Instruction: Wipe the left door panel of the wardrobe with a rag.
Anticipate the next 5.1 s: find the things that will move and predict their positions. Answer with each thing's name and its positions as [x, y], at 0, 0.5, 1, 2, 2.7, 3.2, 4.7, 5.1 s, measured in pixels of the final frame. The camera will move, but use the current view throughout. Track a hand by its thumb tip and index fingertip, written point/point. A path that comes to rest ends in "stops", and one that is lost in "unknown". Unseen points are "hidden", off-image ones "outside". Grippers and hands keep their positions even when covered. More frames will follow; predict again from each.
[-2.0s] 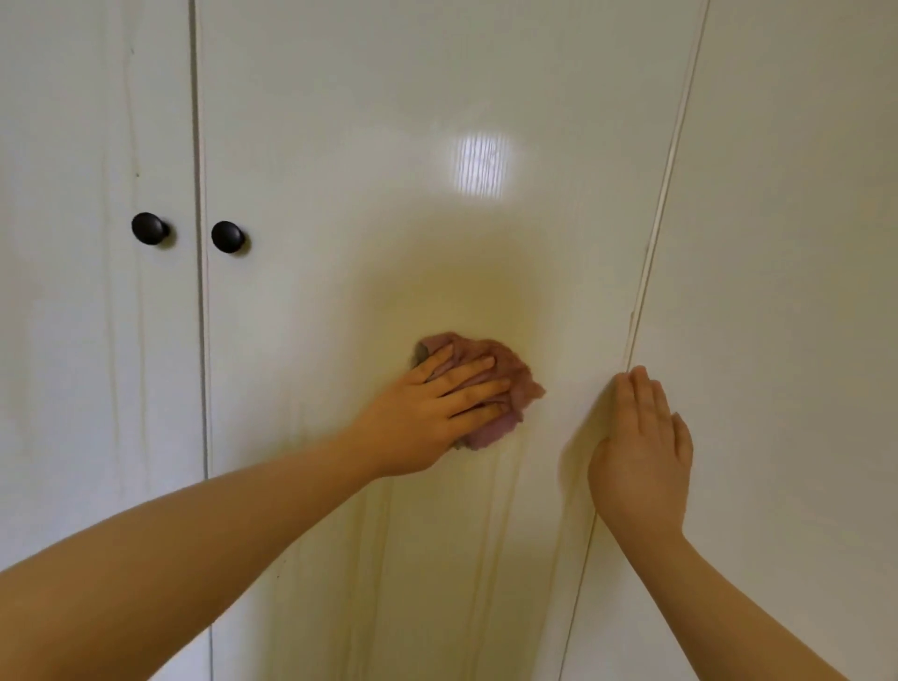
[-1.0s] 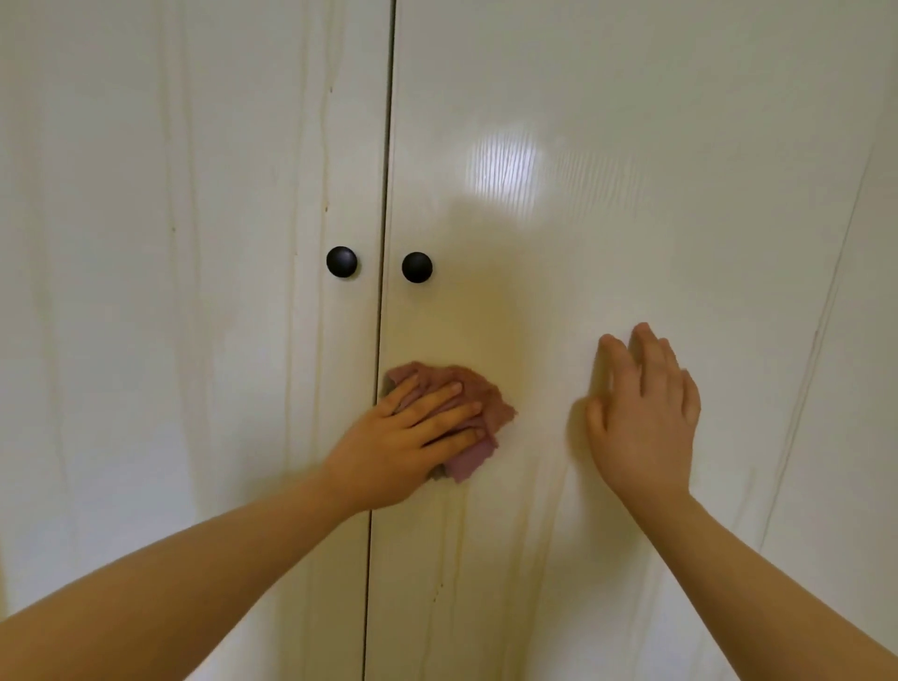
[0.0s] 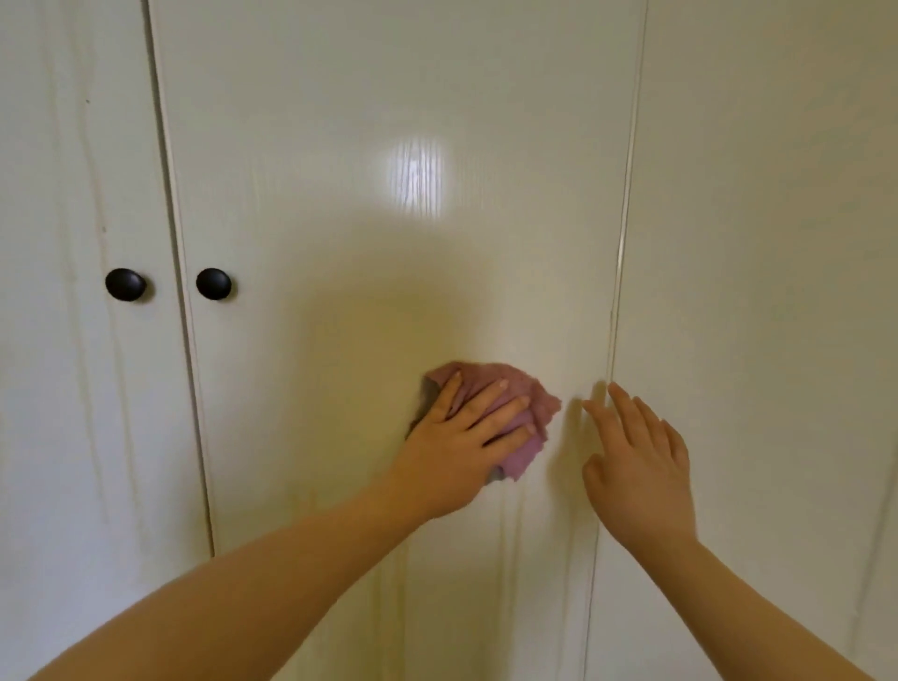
pink and gray rag: [491, 414] [570, 412] [551, 417] [301, 473] [364, 425] [473, 480] [562, 492] [572, 473]
left hand: [485, 452]/[509, 423] [568, 447]/[583, 412] [541, 456]/[567, 417] [311, 500]/[330, 454] [389, 456]/[392, 404] [471, 512]/[493, 468] [555, 521]/[578, 496] [557, 497]/[578, 475]
right hand: [603, 477]/[592, 417] [646, 453]/[630, 408] [627, 448]/[606, 408] [426, 455]/[415, 406] [489, 460]/[478, 406] [600, 472]/[594, 403] [627, 471]/[618, 421] [640, 480]/[618, 424]

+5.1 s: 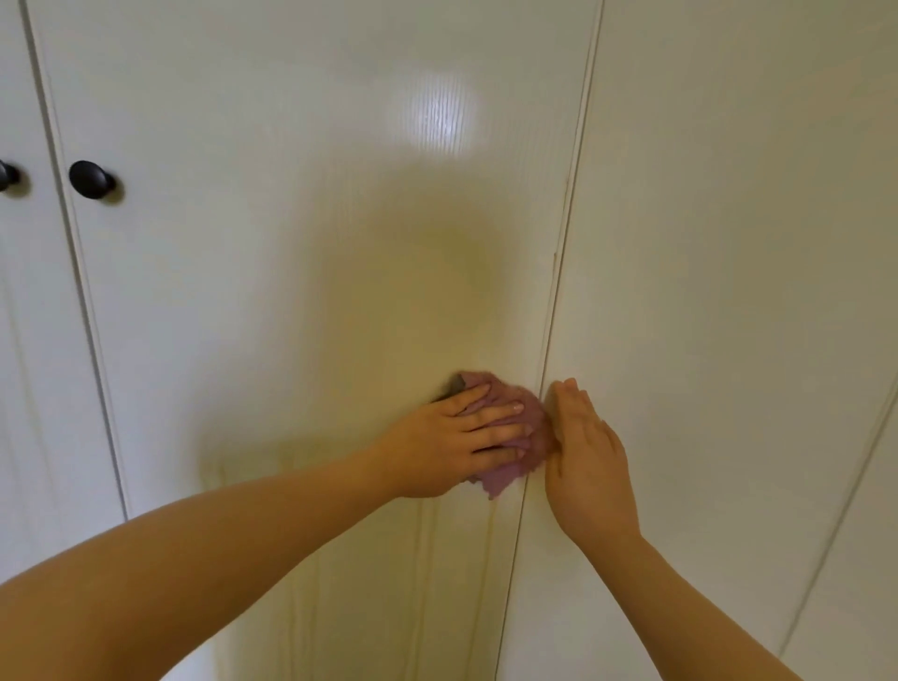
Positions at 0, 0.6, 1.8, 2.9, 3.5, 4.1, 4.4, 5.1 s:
pink and gray rag: [502, 428] [469, 431] [223, 438] [190, 417] [211, 458] [258, 418] [294, 500] [305, 505]
left hand: [480, 451]/[510, 431] [443, 457]/[476, 430] [200, 463]/[242, 436] [184, 448]/[223, 409] [220, 494]/[239, 442] [270, 455]/[285, 402] [275, 523]/[319, 482] [293, 531]/[332, 490]
right hand: [562, 440]/[555, 381] [536, 449]/[529, 402] [358, 433]/[359, 367] [336, 461]/[338, 395] [324, 467]/[332, 427] [371, 473]/[377, 436] [389, 478]/[391, 439] [420, 521]/[418, 488]

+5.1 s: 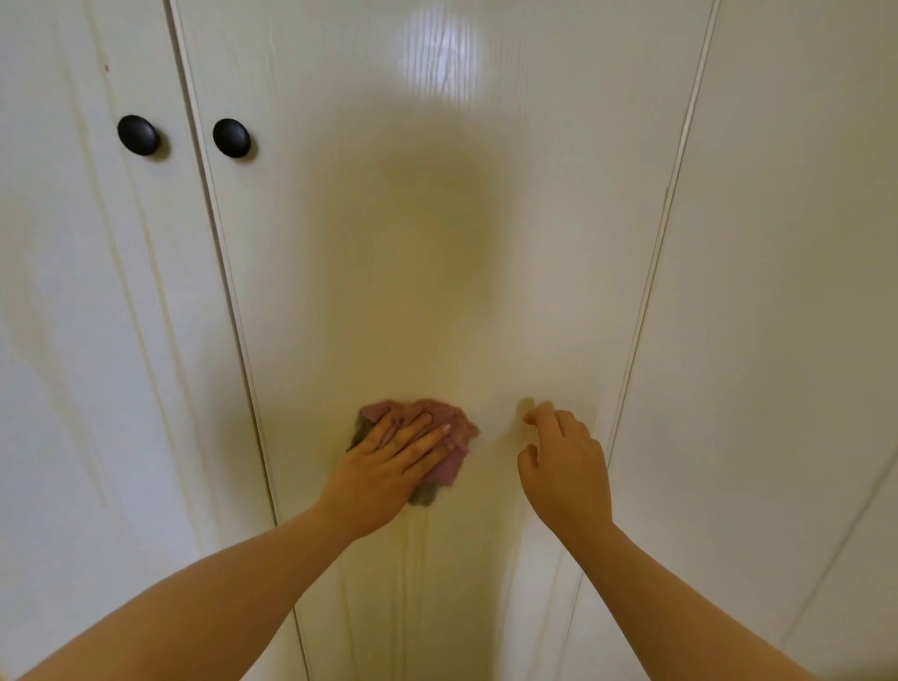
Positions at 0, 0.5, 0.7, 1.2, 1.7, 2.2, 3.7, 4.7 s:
pink and gray rag: [418, 444] [475, 444] [493, 367] [522, 407] [556, 443] [576, 420] [407, 449] [545, 453]
left hand: [410, 466]/[441, 430] [459, 466]/[496, 432] [504, 392]/[514, 346] [518, 437]/[544, 394] [537, 477]/[566, 439] [567, 444]/[585, 407] [392, 478]/[428, 435] [523, 490]/[563, 444]
right hand: [534, 451]/[526, 423] [572, 480]/[565, 447] [587, 443]/[578, 421] [611, 445]/[601, 422] [622, 467]/[612, 444] [654, 453]/[643, 430] [458, 445]/[454, 441] [613, 469]/[605, 458]

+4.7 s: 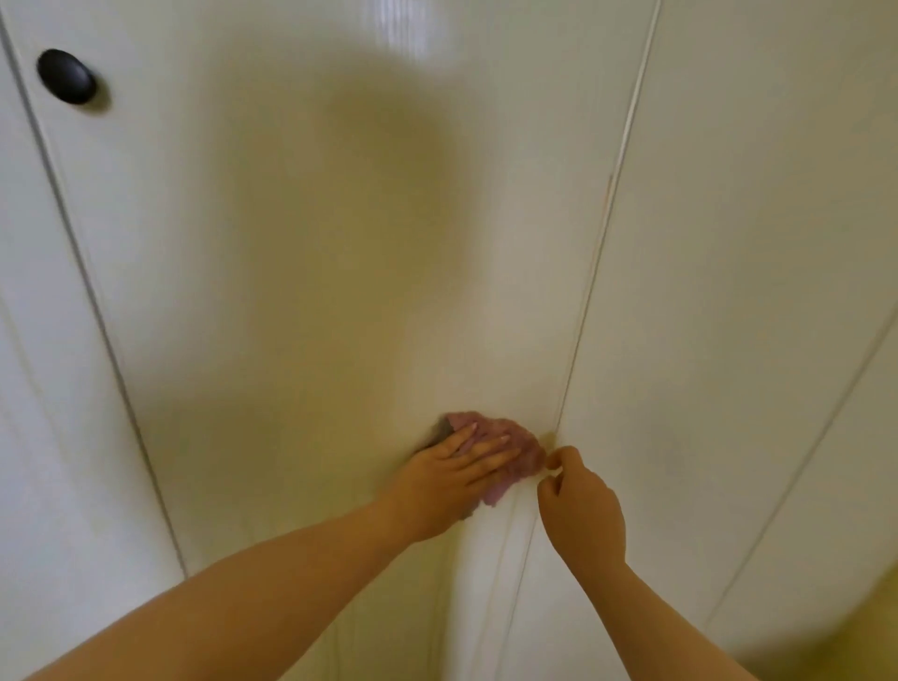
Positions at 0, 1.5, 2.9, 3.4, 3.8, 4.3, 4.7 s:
pink and gray rag: [488, 454] [460, 484] [411, 534] [273, 532] [227, 534] [292, 538] [212, 559]
left hand: [465, 493]/[507, 445] [442, 464]/[457, 461] [354, 514]/[355, 523] [223, 520]/[227, 534] [194, 528]/[203, 539] [202, 538]/[204, 547] [206, 524]/[215, 534]
right hand: [556, 471]/[549, 459] [480, 464]/[485, 465] [428, 489]/[435, 486] [314, 500]/[297, 498] [262, 501]/[246, 497] [315, 519]/[306, 509] [254, 524]/[236, 522]

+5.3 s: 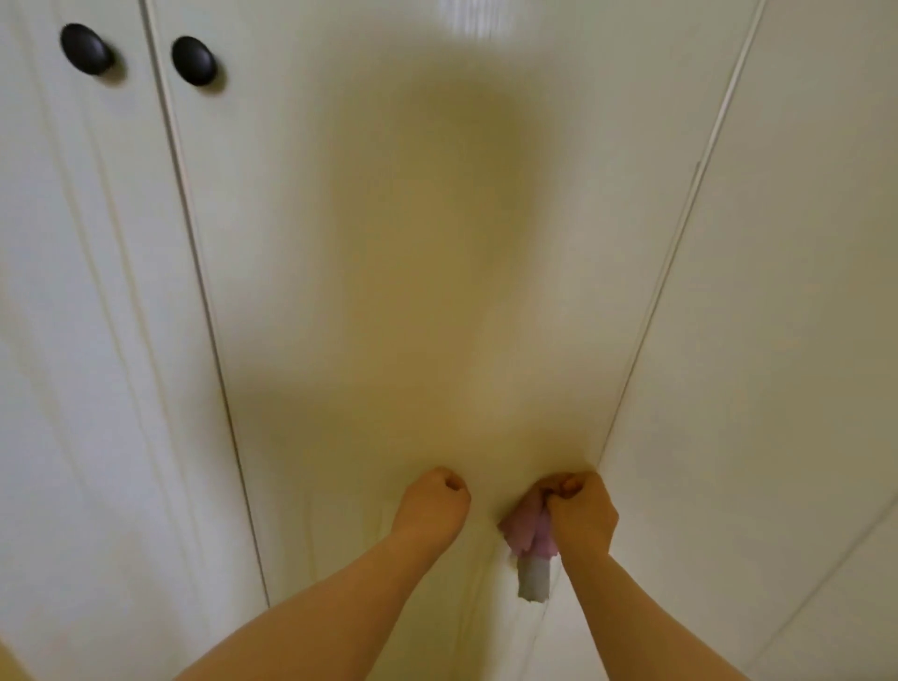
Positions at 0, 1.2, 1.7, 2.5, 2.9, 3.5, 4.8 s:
pink and gray rag: [533, 528] [260, 523] [367, 527] [539, 525] [500, 528] [389, 543] [300, 527]
left hand: [455, 492]/[466, 497] [236, 502]/[247, 506] [347, 510]/[350, 522] [486, 522]/[496, 526] [429, 527]/[442, 529] [328, 532]/[340, 534] [262, 522]/[275, 521]
right hand: [558, 496]/[561, 492] [293, 495]/[280, 487] [397, 499]/[388, 492] [562, 500]/[565, 493] [521, 502]/[519, 494] [411, 512]/[397, 508] [295, 562]/[295, 515]

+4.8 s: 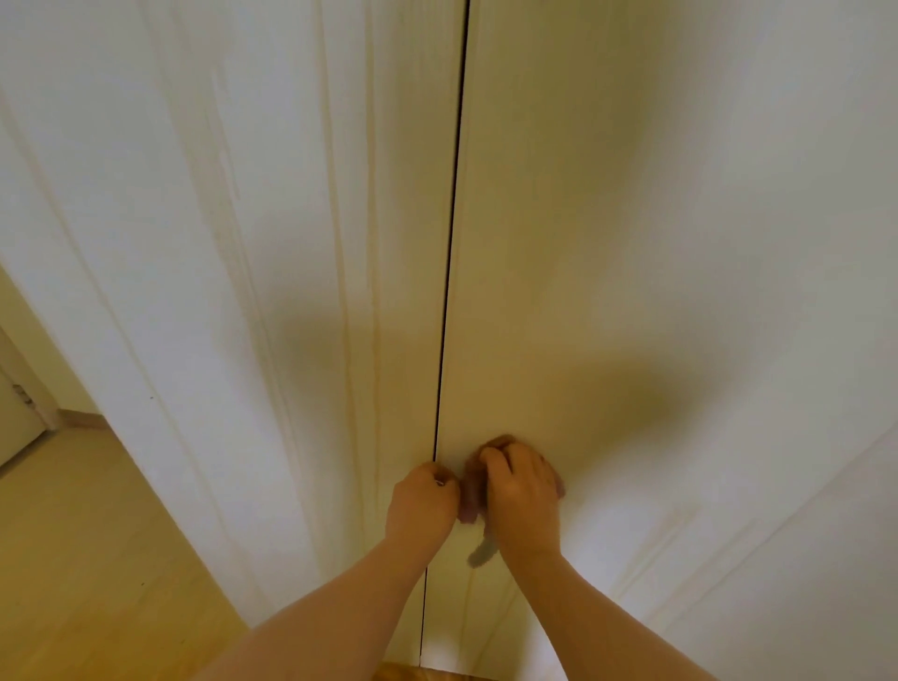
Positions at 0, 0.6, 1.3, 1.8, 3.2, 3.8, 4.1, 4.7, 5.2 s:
pink and gray rag: [484, 490] [573, 527] [665, 546] [684, 557] [714, 509] [774, 507] [771, 526] [751, 546] [672, 563]
left hand: [446, 481]/[457, 480] [512, 488]/[521, 499] [628, 513]/[636, 522] [636, 523]/[648, 535] [648, 528]/[672, 501] [653, 532]/[662, 487] [683, 515]/[696, 471] [664, 543]/[677, 501] [599, 540]/[607, 500]
right hand: [479, 524]/[481, 477] [599, 497]/[585, 500] [693, 531]/[680, 519] [715, 539]/[704, 530] [696, 510]/[702, 483] [765, 522]/[764, 474] [748, 527]/[764, 483] [716, 538]/[745, 507] [639, 567]/[631, 525]

